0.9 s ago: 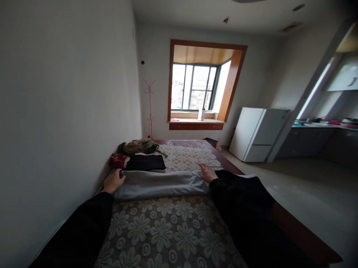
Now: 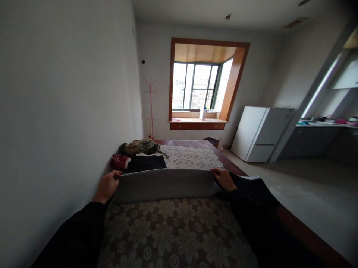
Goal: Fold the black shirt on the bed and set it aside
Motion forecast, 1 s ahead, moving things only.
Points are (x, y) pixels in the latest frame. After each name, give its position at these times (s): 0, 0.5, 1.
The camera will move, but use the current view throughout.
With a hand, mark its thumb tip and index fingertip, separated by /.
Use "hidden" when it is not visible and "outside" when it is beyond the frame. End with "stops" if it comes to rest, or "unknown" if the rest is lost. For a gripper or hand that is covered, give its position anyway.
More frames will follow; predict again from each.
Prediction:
light gray garment: (167, 185) (167, 212) (169, 212)
left hand: (119, 179)/(120, 178) (92, 246)/(95, 242) (121, 193)/(122, 191)
right hand: (212, 173)/(208, 172) (243, 232)/(235, 230) (210, 183)/(208, 184)

